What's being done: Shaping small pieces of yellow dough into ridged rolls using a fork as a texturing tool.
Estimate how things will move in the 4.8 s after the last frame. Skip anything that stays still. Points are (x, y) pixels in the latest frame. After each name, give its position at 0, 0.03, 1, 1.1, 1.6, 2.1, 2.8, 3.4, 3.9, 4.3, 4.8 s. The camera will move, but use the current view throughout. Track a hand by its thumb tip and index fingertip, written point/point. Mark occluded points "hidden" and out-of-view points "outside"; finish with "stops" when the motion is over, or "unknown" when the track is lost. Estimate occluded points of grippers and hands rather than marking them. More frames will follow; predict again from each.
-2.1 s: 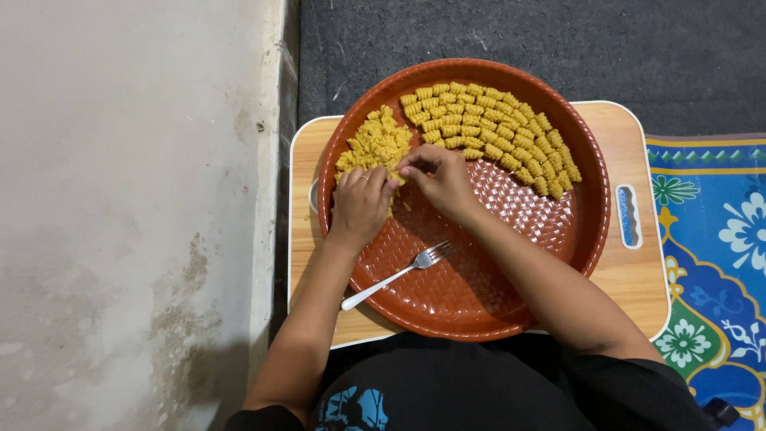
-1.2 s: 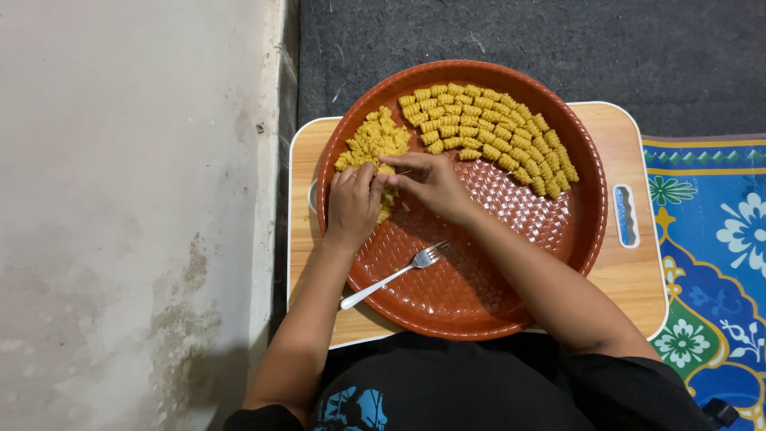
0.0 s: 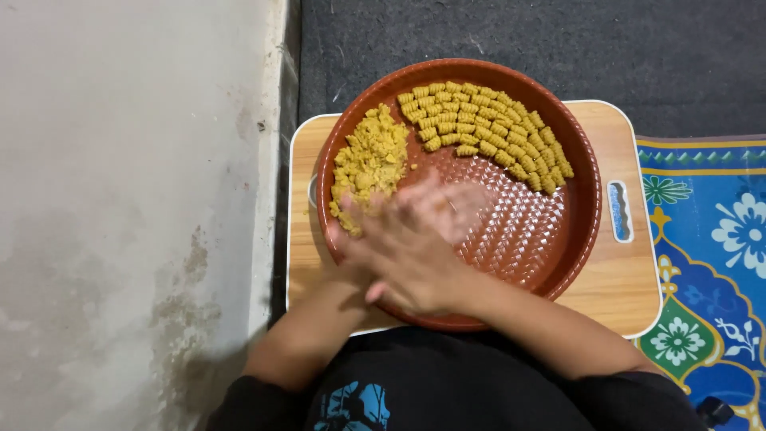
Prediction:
metal fork: hidden hidden hidden hidden hidden (408, 256) (414, 240) (419, 235) stops
small yellow dough piece: hidden hidden hidden hidden (455, 205) (472, 194) (444, 220) (447, 213) (451, 207) stops
left hand: (419, 154)/(480, 182) (416, 156)/(474, 174) (441, 185)/(426, 146) (437, 180)/(437, 157) (429, 157)/(438, 134) (410, 263)/(399, 255) (418, 246)/(417, 257) (418, 242)/(420, 252) (419, 242)/(424, 248) stops
right hand: (380, 255)/(378, 243) (381, 245)/(364, 228) (424, 205)/(412, 141) (397, 238)/(391, 175) (471, 167)/(448, 143) (476, 195)/(470, 180) (451, 222)/(444, 215) (432, 228)/(436, 183) (433, 217)/(435, 200) (439, 203)/(436, 198) (452, 195)/(443, 200)

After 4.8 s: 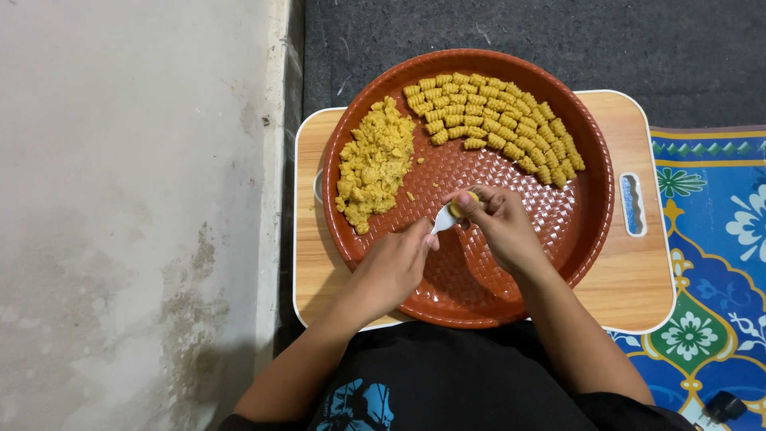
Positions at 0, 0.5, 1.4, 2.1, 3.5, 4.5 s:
small yellow dough piece: (463, 204) (460, 207) (469, 201) (464, 213) (453, 193) (450, 192)
right hand: (459, 193)/(450, 198) (466, 189)/(450, 200) (443, 218)/(443, 178) (453, 237)/(448, 210) (453, 203)/(445, 204) (453, 197)/(454, 187)

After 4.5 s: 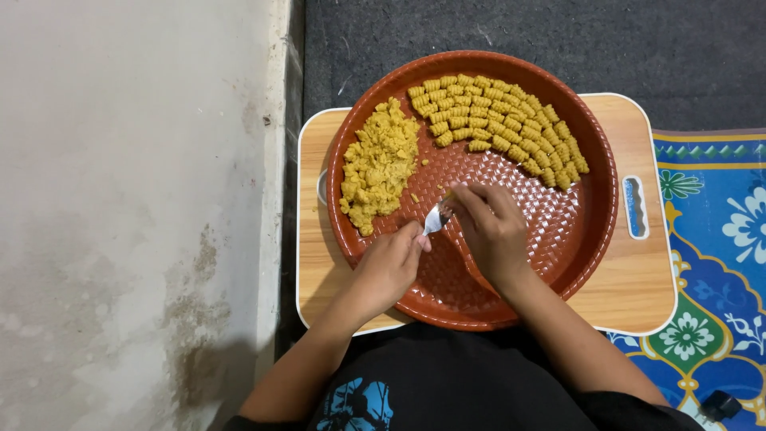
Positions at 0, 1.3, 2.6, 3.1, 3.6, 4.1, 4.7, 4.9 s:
metal fork: (421, 236) (390, 263) (391, 264) (397, 259) (416, 245) stops
small yellow dough piece: (450, 192) hidden (499, 158) stops
small yellow dough piece: hidden hidden hidden (424, 136) (423, 145) (425, 149) (418, 161) (418, 165)
left hand: (418, 242)/(425, 252) (392, 269)/(389, 267) (395, 271)/(389, 272) (394, 253)/(383, 253) (395, 250)/(388, 253) (393, 237)/(387, 239) (387, 229)/(383, 230) (385, 229)/(382, 231)
right hand: (453, 197)/(453, 186) (455, 160)/(451, 144) (405, 159)/(401, 153) (413, 141)/(412, 134) (424, 141)/(416, 142) (428, 147)/(423, 142) (427, 158)/(423, 164) (428, 171)/(425, 162)

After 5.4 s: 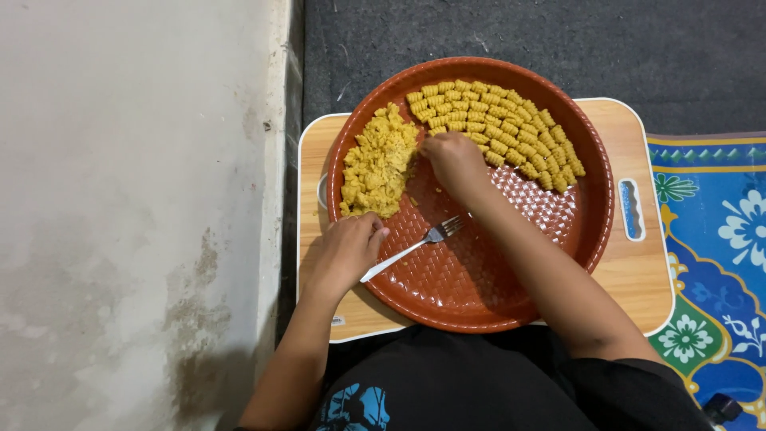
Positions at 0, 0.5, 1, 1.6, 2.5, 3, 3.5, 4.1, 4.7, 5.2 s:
left hand: (382, 234)/(378, 236) (384, 236)/(379, 237) (385, 236)/(379, 237) (393, 177)/(421, 173) (419, 175)/(469, 184) (449, 209)/(495, 196) (419, 170)/(463, 180) (435, 180)/(467, 188) (423, 172)/(461, 185) (416, 196)/(462, 171)
right hand: (430, 153)/(423, 151) (444, 196)/(438, 189) (420, 196)/(421, 196) (406, 198)/(398, 184) (405, 241)/(390, 176) (367, 319)/(349, 233) (397, 250)/(394, 186) (422, 191)/(416, 122) (407, 243)/(376, 186) (408, 249)/(388, 177)

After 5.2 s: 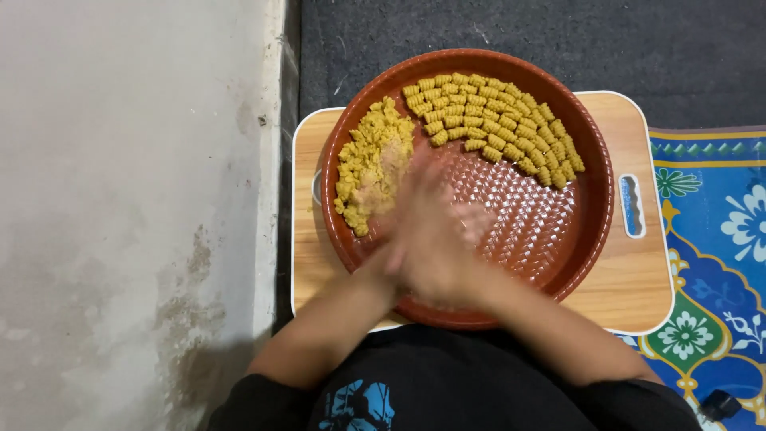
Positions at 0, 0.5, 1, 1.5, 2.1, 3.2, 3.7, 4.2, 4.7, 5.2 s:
metal fork: (416, 238) (416, 238) (416, 238) (411, 241) (419, 231) (420, 222) (422, 220) (426, 219) stops
small yellow dough piece: hidden hidden (444, 200) (486, 164) (454, 208) (451, 193) (452, 190) (461, 184) stops
left hand: (414, 187)/(461, 163) (432, 165)/(465, 158) (426, 174)/(436, 125) (415, 248)/(403, 251) (409, 242)/(414, 255) (409, 233)/(417, 245) (411, 231)/(418, 243) (417, 231)/(423, 241) stops
right hand: (405, 240)/(386, 167) (414, 210)/(425, 142) (482, 157)/(435, 147) (484, 170)/(485, 152) (456, 214)/(450, 206) (448, 207)/(440, 180) (447, 212)/(451, 149) (439, 195)/(446, 176) (455, 177)/(451, 173) (466, 168)/(455, 173)

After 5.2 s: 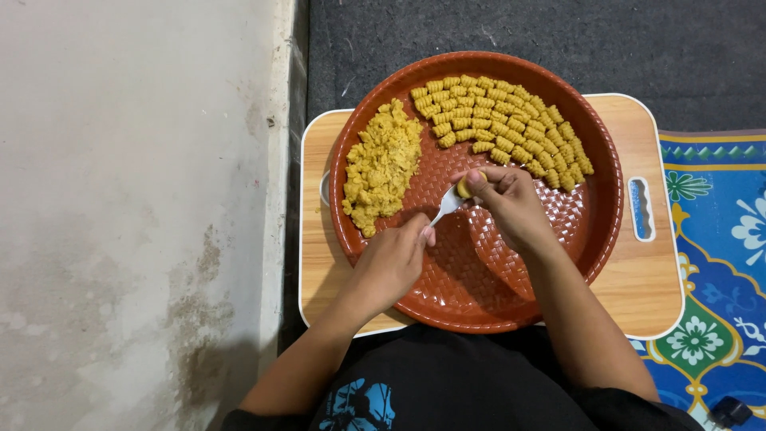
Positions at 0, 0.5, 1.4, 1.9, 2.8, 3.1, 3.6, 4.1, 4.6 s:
small yellow dough piece: (467, 187) (477, 179) (470, 185) (462, 190) (458, 171) (458, 176) (457, 173) (459, 173) (438, 189)
right hand: (470, 171)/(458, 176) (457, 183)/(455, 176) (460, 177)/(454, 176) (470, 169)/(457, 176) (452, 183)/(450, 180) (451, 185)/(455, 184) (455, 178)/(450, 179) (449, 183)/(452, 178) (445, 191)/(443, 188)

